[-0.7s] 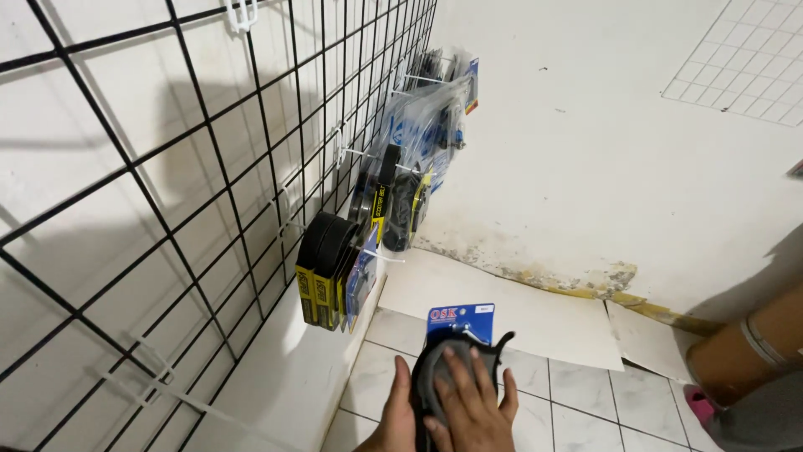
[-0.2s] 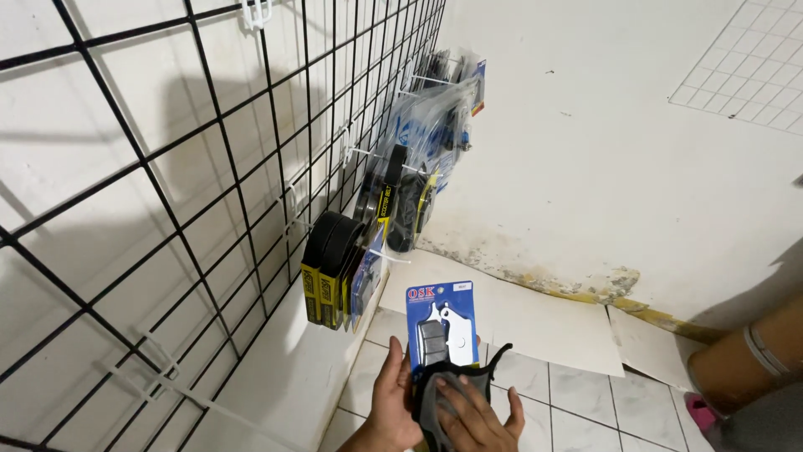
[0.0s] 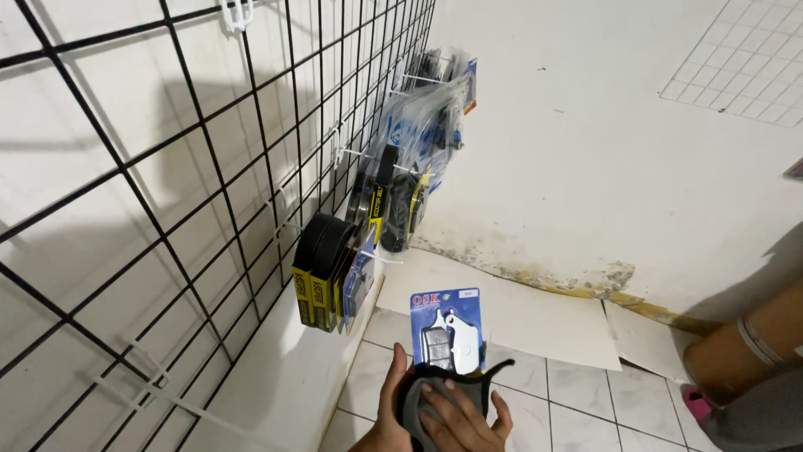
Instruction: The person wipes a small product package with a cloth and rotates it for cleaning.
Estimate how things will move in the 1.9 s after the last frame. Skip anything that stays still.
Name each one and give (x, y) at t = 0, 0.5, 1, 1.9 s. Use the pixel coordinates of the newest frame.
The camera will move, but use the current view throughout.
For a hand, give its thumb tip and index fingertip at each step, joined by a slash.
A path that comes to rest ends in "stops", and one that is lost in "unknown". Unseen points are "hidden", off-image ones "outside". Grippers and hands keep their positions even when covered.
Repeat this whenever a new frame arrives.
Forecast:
blue brake pad package: (447, 340) (428, 339) (435, 347) (442, 351)
gray and yellow cloth with black trim: (443, 402) (455, 396) (492, 396) (457, 405)
left hand: (390, 351)/(437, 353) (389, 346)/(439, 336) (396, 348)/(444, 334) (402, 357)/(456, 359)
right hand: (425, 423)/(419, 418) (446, 431)/(439, 405) (487, 412)/(491, 395) (441, 432)/(433, 416)

